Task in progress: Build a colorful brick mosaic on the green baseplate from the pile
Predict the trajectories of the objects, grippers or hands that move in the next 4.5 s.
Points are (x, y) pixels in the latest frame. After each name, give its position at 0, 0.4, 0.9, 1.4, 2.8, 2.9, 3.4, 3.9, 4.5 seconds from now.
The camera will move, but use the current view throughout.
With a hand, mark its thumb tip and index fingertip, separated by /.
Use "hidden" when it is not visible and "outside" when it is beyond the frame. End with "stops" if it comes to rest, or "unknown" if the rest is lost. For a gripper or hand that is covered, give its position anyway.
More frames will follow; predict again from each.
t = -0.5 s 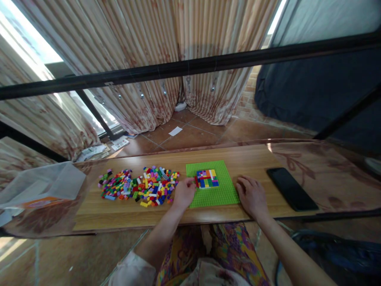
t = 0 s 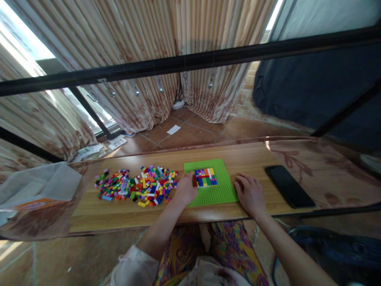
long red brick: (194, 180) (189, 184) (170, 198) (175, 193) stops
yellow brick: hidden hidden (142, 205) (142, 205) (196, 180) stops
left hand: (193, 187)/(196, 174) (189, 191)/(190, 180) (170, 206)/(172, 189) (139, 210)/(138, 203) (195, 185)/(197, 174) (196, 185)/(196, 173) (194, 186)/(193, 171) (196, 184)/(195, 171) (194, 180)/(193, 171)

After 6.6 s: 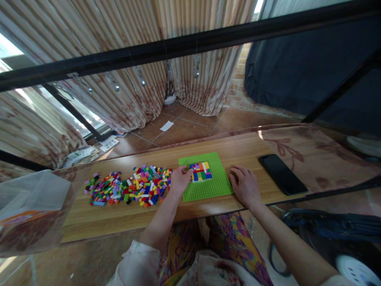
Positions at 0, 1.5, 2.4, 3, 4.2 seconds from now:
left hand: (193, 170)/(189, 167) (194, 177)/(191, 171) (144, 214)/(146, 208) (148, 207)/(151, 205) (193, 181)/(195, 180)

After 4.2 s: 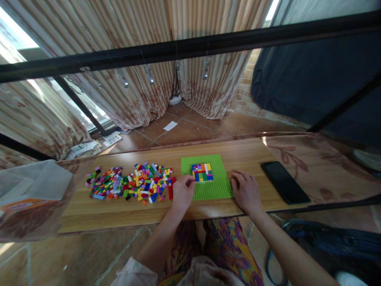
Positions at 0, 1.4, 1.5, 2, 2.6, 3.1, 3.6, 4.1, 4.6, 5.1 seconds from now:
left hand: (193, 183)/(196, 182) (174, 197)/(176, 185) (167, 201)/(169, 189) (123, 206)/(120, 196) (113, 197)/(110, 191) (114, 195)/(111, 190) stops
right hand: (233, 180)/(231, 175) (233, 180)/(231, 176) (226, 185)/(223, 179) (199, 209)/(194, 200) (194, 206)/(190, 205) (196, 201)/(191, 203) (164, 197)/(163, 181) (157, 192)/(154, 182) (151, 209)/(150, 213) (155, 188)/(153, 190)

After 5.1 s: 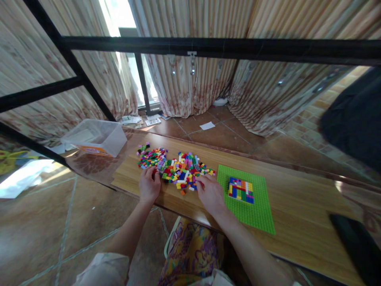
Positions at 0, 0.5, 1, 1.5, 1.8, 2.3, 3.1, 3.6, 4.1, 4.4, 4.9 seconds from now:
long light blue brick: hidden hidden hidden (193, 167) (193, 167) (197, 186) (229, 211) (270, 206) (266, 189) (251, 179) (247, 179)
left hand: (157, 172)/(157, 168) (157, 172)/(157, 168) (157, 172)/(157, 168) (157, 172)/(157, 168) (157, 172)/(158, 168) (177, 188)/(174, 176) (209, 214)/(214, 210) (193, 163)/(193, 164) (215, 168)/(217, 165) (243, 177)/(249, 173) (242, 176)/(245, 179)
right hand: (198, 182)/(193, 182) (201, 161)/(199, 159) (198, 162)/(193, 158) (197, 167)/(196, 165) (198, 167)/(197, 166) (205, 188)/(205, 188) (236, 215)/(227, 215) (276, 214)/(266, 210) (273, 192)/(265, 200) (259, 179)/(255, 186) (253, 179)/(248, 183)

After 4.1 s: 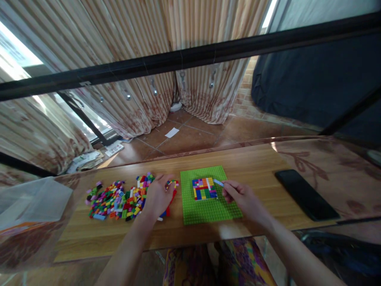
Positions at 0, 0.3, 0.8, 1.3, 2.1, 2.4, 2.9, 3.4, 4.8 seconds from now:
long light blue brick: (219, 183) (208, 177) (206, 178) (205, 179) (205, 179) (205, 179) (206, 180) (206, 180) hidden
left hand: (172, 183)/(175, 178) (201, 178)/(205, 173) (201, 177)/(205, 178) (201, 177)/(205, 180) (201, 179)/(204, 185) (201, 179)/(205, 181) (201, 180)/(205, 183) (201, 180)/(204, 185) (105, 218)/(111, 213)
right hand: (223, 184)/(223, 194) (213, 174)/(214, 182) (211, 176)/(210, 180) (210, 177)/(208, 180) (209, 178)/(208, 180) (209, 177)/(208, 181) (210, 178)/(208, 182) (208, 179)/(207, 183) (176, 195)/(173, 183)

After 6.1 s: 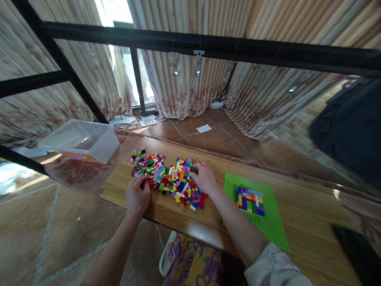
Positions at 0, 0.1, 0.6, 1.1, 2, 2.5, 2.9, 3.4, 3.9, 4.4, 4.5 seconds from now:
dark green brick: (193, 169) (192, 170) (225, 193) (267, 198) (263, 197) stops
right hand: (190, 173)/(191, 170) (190, 172)/(191, 169) (223, 199)/(221, 188) (267, 201)/(265, 196) (261, 200)/(261, 194) (261, 197)/(261, 193) (259, 197)/(260, 193) (270, 195)/(264, 192) (264, 192)/(258, 189) stops

